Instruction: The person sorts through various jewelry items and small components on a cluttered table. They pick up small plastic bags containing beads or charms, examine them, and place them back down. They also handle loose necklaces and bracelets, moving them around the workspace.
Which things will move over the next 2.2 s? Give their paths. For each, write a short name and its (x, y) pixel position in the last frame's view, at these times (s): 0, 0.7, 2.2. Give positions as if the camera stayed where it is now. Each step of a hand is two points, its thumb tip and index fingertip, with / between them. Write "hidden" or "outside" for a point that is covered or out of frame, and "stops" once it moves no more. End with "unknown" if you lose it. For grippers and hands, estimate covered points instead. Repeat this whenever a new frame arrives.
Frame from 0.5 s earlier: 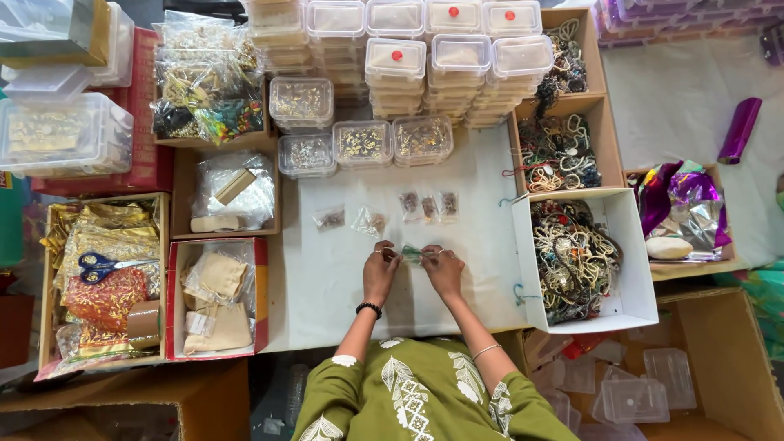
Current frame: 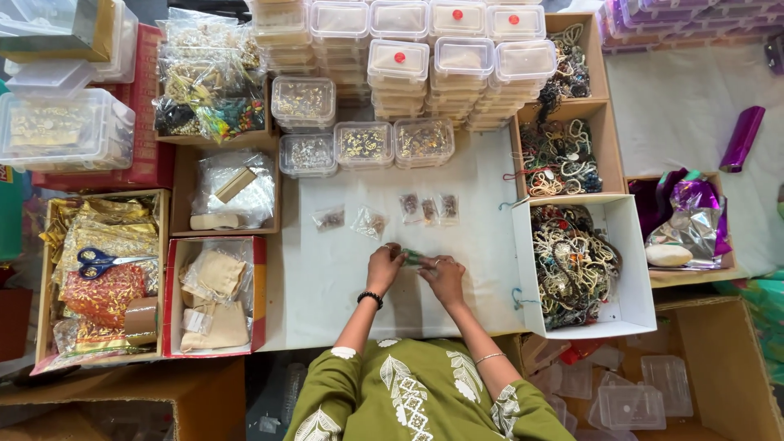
right hand: (419, 272)/(419, 260) (429, 255)/(432, 247) (410, 268)/(412, 255)

